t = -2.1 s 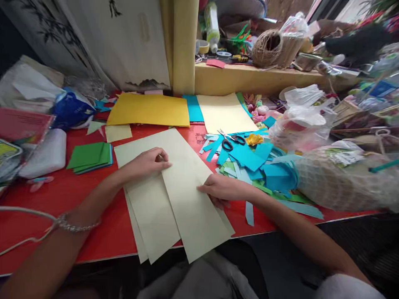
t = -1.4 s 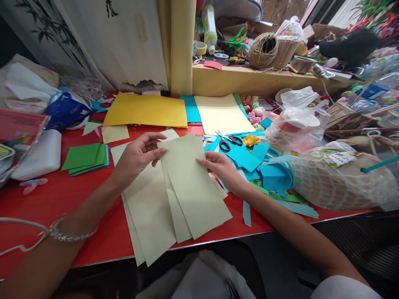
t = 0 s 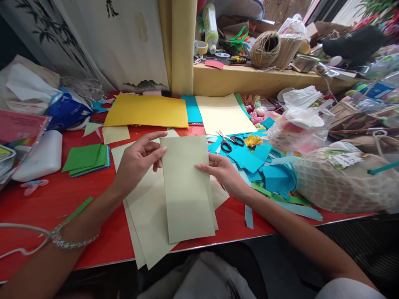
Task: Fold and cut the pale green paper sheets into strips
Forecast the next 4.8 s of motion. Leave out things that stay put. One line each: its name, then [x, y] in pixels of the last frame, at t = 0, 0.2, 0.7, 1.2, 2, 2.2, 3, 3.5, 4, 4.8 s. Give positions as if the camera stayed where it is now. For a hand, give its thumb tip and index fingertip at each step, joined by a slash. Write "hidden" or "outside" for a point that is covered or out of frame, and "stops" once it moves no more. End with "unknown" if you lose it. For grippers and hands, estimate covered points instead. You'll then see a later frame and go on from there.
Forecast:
pale green paper sheet, narrower: [187, 189] [186, 189] [188, 190] [186, 180] [190, 154] [188, 153] [166, 133] [158, 123] [168, 126] [182, 140]
pale green paper sheet, wider: [192, 188] [192, 188] [193, 188] [191, 178] [191, 154] [192, 152] [170, 133] [161, 123] [171, 126] [184, 140]
black-handled scissors: [228, 141] [228, 141] [228, 141] [228, 141] [228, 141] [228, 141] [227, 140] [228, 125] [225, 138] [215, 150]
left hand: [168, 149]/[168, 133] [167, 149]/[168, 135] [167, 151]/[169, 137] [163, 145]/[162, 130] [177, 160]/[178, 160] [179, 161]/[182, 158] [164, 146]/[164, 145] [157, 141]/[155, 139] [166, 145]/[166, 142] [172, 152]/[168, 138]
right hand: [198, 166]/[193, 159] [198, 166]/[192, 158] [202, 160]/[193, 155] [199, 165]/[191, 160] [206, 157]/[200, 150] [206, 156]/[200, 152] [229, 144]/[230, 142] [231, 133]/[230, 122] [221, 139]/[213, 132] [201, 160]/[199, 144]

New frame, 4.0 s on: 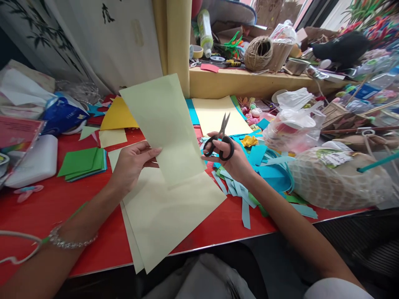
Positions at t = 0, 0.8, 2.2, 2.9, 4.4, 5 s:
pale green paper sheet, narrower: [165, 129] [178, 142] [145, 113] [143, 108] [145, 113] [167, 143]
pale green paper sheet, wider: [167, 129] [180, 142] [148, 113] [147, 108] [149, 112] [170, 143]
black-handled scissors: [220, 140] [211, 152] [208, 160] [205, 166] stops
left hand: [162, 148]/[162, 145] [168, 154]/[165, 141] [161, 155]/[153, 126] [165, 158]/[160, 129] [165, 157]/[157, 128] [168, 161]/[163, 132]
right hand: [216, 141]/[209, 134] [197, 162]/[196, 146] [198, 166]/[197, 167] [192, 170]/[199, 179] [193, 170]/[207, 181] [193, 168]/[209, 183]

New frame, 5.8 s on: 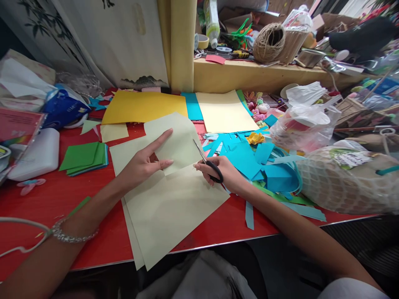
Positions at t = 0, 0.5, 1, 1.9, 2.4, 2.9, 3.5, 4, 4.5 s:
pale green paper sheet, narrower: [173, 143] [174, 143] [186, 160] [184, 151] [157, 122] [157, 119] [163, 126] stops
pale green paper sheet, wider: [176, 143] [177, 143] [189, 159] [187, 151] [160, 122] [160, 119] [166, 126] stops
black-handled scissors: [208, 163] [208, 163] [226, 144] [223, 150] [209, 166] [205, 169] [206, 167] stops
left hand: [174, 161]/[171, 131] [174, 162]/[171, 132] [177, 180]/[183, 148] [181, 168]/[182, 165] [165, 146]/[164, 142] [166, 147]/[165, 143] [172, 152]/[170, 149] [174, 154]/[174, 150] [174, 154]/[173, 152]
right hand: [197, 166]/[210, 180] [197, 164]/[211, 179] [213, 146]/[214, 142] [205, 154]/[213, 141] [199, 171]/[200, 180] [194, 175]/[193, 178] [191, 172]/[201, 181] [193, 169]/[203, 176] [192, 168]/[204, 177]

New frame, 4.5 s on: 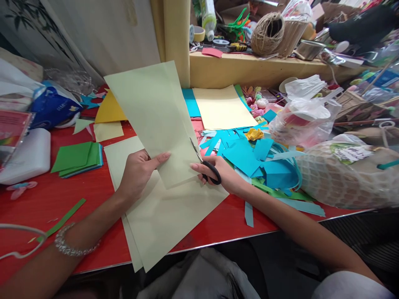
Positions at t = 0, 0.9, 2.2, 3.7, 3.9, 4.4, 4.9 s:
pale green paper sheet, narrower: [158, 123] [162, 129] [170, 136] [179, 146] [179, 146] [182, 150] [184, 154]
pale green paper sheet, wider: [161, 123] [165, 129] [173, 136] [181, 146] [181, 146] [185, 150] [187, 154]
black-handled scissors: [203, 164] [203, 163] [204, 162] [207, 158] [207, 158] [209, 155] [211, 153]
left hand: [170, 153]/[169, 151] [172, 155]/[171, 153] [176, 159]/[176, 156] [182, 167]/[184, 162] [184, 168]/[185, 163] [187, 172]/[188, 165] [189, 176]/[190, 168]
right hand: [190, 167]/[202, 176] [191, 167]/[200, 176] [190, 165]/[198, 173] [193, 161]/[209, 170] [194, 160]/[209, 169] [195, 157]/[208, 167] [199, 153]/[206, 165]

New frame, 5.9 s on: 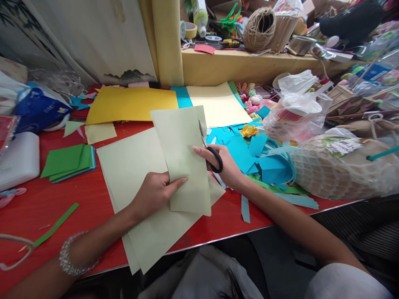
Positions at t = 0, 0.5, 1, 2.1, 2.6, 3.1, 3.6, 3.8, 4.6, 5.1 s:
pale green paper sheet, narrower: [183, 159] [185, 163] [186, 166] [179, 154] [188, 167] [180, 189] [178, 186] [181, 189] [184, 192] [185, 192]
pale green paper sheet, wider: [185, 159] [187, 163] [188, 166] [179, 154] [188, 167] [180, 189] [178, 186] [181, 189] [184, 192] [185, 192]
black-handled scissors: [208, 149] [209, 147] [210, 145] [228, 129] [216, 140] [208, 147] [204, 151] [201, 157] [200, 160] [199, 160]
left hand: [188, 179]/[172, 194] [189, 183]/[172, 198] [192, 185]/[172, 201] [181, 171]/[183, 166] [185, 177]/[188, 172] [172, 162]/[172, 156] [171, 158]/[171, 154] [173, 161]/[173, 162] [176, 166]/[177, 157] [177, 164]/[177, 158]
right hand: [195, 149]/[203, 161] [197, 148]/[206, 161] [199, 144]/[203, 158] [217, 125]/[219, 119] [203, 148]/[201, 140] [195, 151]/[193, 148] [192, 155]/[194, 161] [187, 162]/[193, 167] [186, 162]/[201, 172] [186, 161]/[200, 173]

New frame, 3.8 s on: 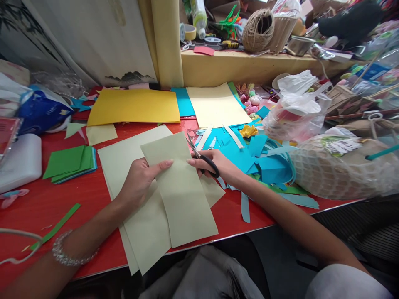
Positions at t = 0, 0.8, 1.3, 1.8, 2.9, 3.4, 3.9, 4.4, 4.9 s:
pale green paper sheet, narrower: [181, 189] [184, 193] [185, 193] [186, 193] [185, 192] [166, 171] [167, 167] [175, 183] [169, 181]
pale green paper sheet, wider: [181, 189] [184, 193] [185, 192] [186, 193] [185, 191] [165, 172] [167, 168] [176, 182] [194, 183]
black-handled scissors: [201, 158] [200, 161] [199, 161] [198, 161] [211, 146] [224, 138] [231, 139] stops
left hand: [174, 162]/[174, 162] [176, 166]/[177, 158] [177, 165]/[178, 158] [177, 165]/[178, 157] [175, 164]/[175, 160] [157, 150]/[155, 150] [154, 147]/[154, 147] [160, 150]/[162, 143] [152, 149]/[146, 137]
right hand: [188, 163]/[193, 168] [186, 163]/[201, 173] [186, 162]/[200, 173] [186, 163]/[201, 174] [203, 140]/[202, 155] [227, 139]/[224, 130] [201, 144]/[192, 150] [187, 159]/[181, 160] [200, 147]/[192, 154]

